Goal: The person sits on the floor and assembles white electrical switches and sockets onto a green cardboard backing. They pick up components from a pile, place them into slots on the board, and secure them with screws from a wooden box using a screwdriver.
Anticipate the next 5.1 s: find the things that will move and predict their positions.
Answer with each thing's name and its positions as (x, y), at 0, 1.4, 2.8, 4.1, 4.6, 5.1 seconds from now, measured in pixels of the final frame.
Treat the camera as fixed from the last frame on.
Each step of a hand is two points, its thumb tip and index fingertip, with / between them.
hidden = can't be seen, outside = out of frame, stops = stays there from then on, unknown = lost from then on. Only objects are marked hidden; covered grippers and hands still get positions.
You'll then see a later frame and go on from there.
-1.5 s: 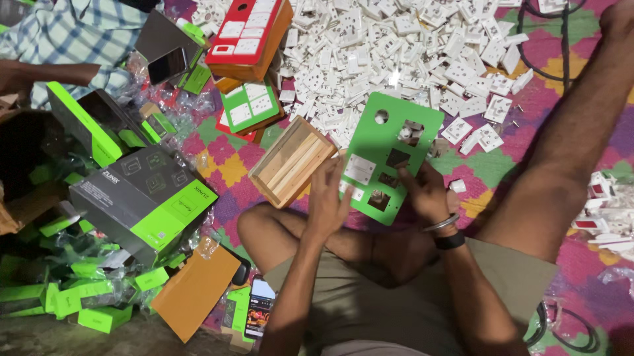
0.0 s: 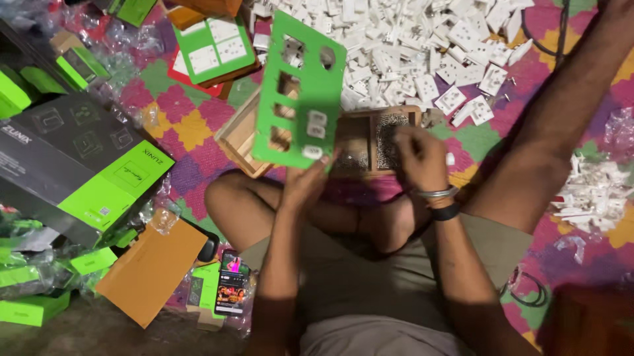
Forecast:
green switchboard plate with cutouts: (300, 91) (317, 82) (337, 91) (311, 88) (303, 90) (322, 87)
left hand: (328, 165)/(321, 131) (333, 161)/(346, 138) (347, 159)/(350, 146) (336, 157)/(338, 141) (325, 150)/(325, 126) (337, 152)/(338, 139)
right hand: (403, 136)/(401, 131) (352, 144)/(352, 143) (356, 122)/(362, 125) (347, 145)/(351, 138) (345, 163)/(347, 158) (352, 129)/(350, 131)

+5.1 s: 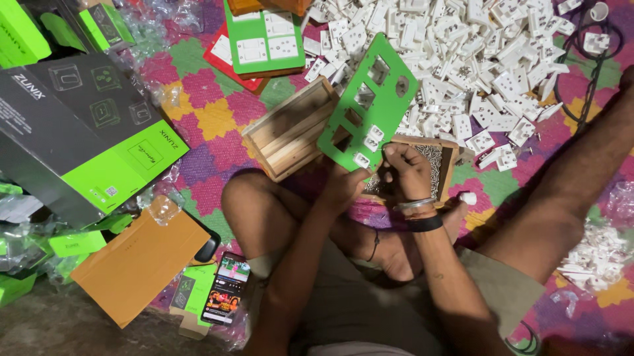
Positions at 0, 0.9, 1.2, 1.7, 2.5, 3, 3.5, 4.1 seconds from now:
green switchboard plate with cutouts: (368, 104) (361, 107) (360, 106) (359, 109) (345, 99) (354, 104) (366, 107) (358, 103)
left hand: (369, 170)/(373, 157) (364, 168)/(368, 150) (365, 168)/(368, 141) (365, 169)/(367, 143) (356, 162)/(356, 143) (361, 165)/(362, 146) (365, 174)/(373, 161) (356, 177)/(363, 171)
right hand: (391, 151)/(388, 152) (386, 165)/(385, 149) (387, 171)/(382, 154) (388, 169)/(382, 152) (371, 180)/(371, 175) (368, 180)/(368, 175) (381, 170)/(383, 167) (372, 180)/(372, 173)

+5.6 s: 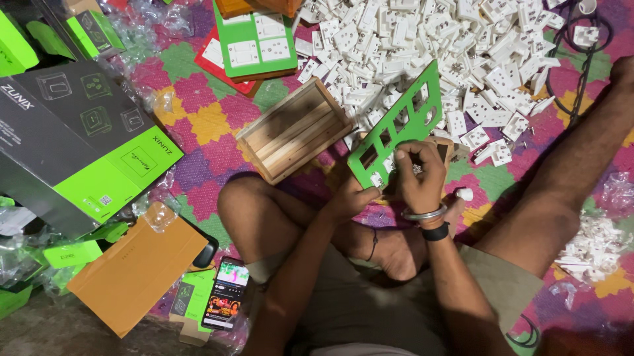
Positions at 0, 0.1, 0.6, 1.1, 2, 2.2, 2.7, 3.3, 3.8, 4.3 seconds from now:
green switchboard plate with cutouts: (396, 126) (396, 126) (403, 130) (407, 132) (351, 102) (348, 103) (358, 102) (360, 105) (361, 107) (367, 106)
left hand: (379, 191)/(384, 183) (379, 192)/(383, 183) (382, 194)/(391, 173) (383, 195)/(386, 174) (348, 178)/(352, 174) (348, 178)/(352, 172) (356, 170)/(357, 160) (357, 172)/(359, 167) (358, 175)/(360, 168) (362, 175)/(367, 163)
right hand: (401, 153)/(403, 150) (398, 154)/(403, 152) (406, 151)/(413, 150) (413, 148)/(420, 152) (385, 172)/(385, 165) (375, 182)/(378, 176) (368, 183)/(371, 172) (372, 181)/(376, 177) (366, 185)/(370, 180) (390, 167)/(390, 161)

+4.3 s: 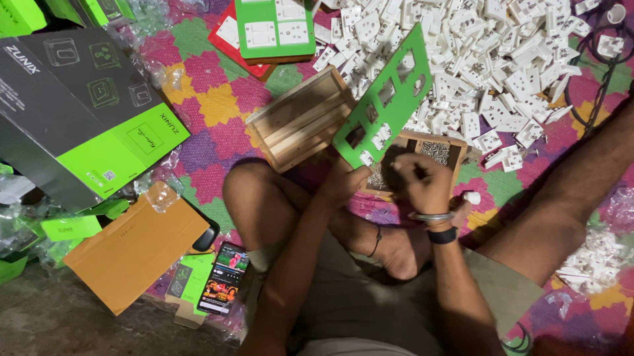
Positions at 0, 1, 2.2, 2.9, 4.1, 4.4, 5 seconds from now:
green switchboard plate with cutouts: (382, 99) (408, 117) (414, 118) (421, 127) (449, 145) (439, 125) (350, 91)
left hand: (371, 170)/(377, 158) (382, 184)/(383, 156) (385, 185)/(388, 153) (387, 190)/(394, 169) (378, 156)/(395, 131) (363, 134)/(373, 113) (285, 129)/(310, 107)
right hand: (400, 163)/(401, 158) (400, 155)/(402, 149) (399, 157)/(406, 151) (408, 154)/(419, 151) (470, 152)/(459, 153) (453, 154)/(449, 141) (509, 119)/(506, 118)

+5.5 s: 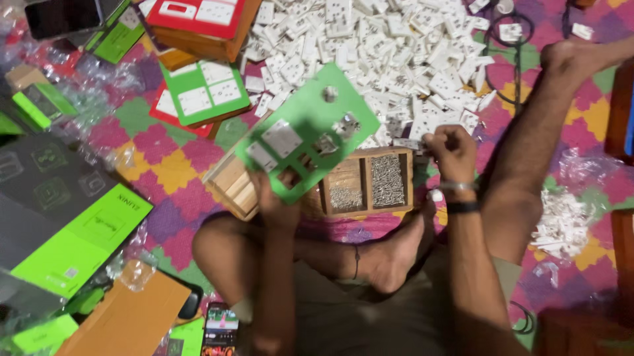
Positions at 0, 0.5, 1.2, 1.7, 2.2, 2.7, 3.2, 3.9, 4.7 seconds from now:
green switchboard plate with cutouts: (307, 133) (351, 147) (325, 133) (332, 141) (345, 145) (351, 145) (329, 134) (352, 144) (371, 152)
white five-pin socket: (429, 146) (326, 187) (304, 179) (314, 180) (327, 182) (332, 182) (312, 174) (331, 179) (341, 185)
left hand: (275, 175)/(263, 152) (328, 180)/(306, 159) (274, 169)/(276, 154) (288, 169)/(295, 153) (298, 169)/(298, 150) (305, 174)/(308, 153) (285, 166)/(296, 147) (303, 165)/(311, 148) (316, 170)/(324, 150)
right hand: (427, 135)/(433, 133) (335, 191)/(339, 186) (371, 190)/(378, 182) (385, 183)/(384, 183) (339, 196)/(338, 190) (342, 194)/(347, 191) (374, 193)/(379, 182) (376, 182)/(371, 175) (354, 183)/(351, 177)

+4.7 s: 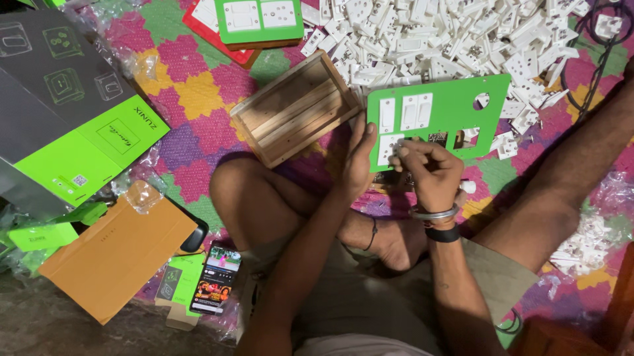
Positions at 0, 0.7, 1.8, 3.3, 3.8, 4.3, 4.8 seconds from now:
green switchboard plate with cutouts: (436, 121) (438, 129) (461, 108) (380, 60) (385, 57) stops
white five-pin socket: (389, 149) (391, 155) (416, 143) (352, 93) (354, 96) stops
left hand: (369, 126)/(379, 106) (381, 133)/(391, 116) (407, 168)/(397, 123) (354, 117)/(345, 96) (354, 118)/(346, 98) (358, 119)/(352, 99) (359, 119)/(353, 97)
right hand: (407, 150)/(405, 143) (399, 151)/(403, 146) (466, 147)/(466, 144) (381, 170)/(386, 164) (375, 171)/(377, 161) (377, 177)/(386, 170) (386, 166)/(386, 159)

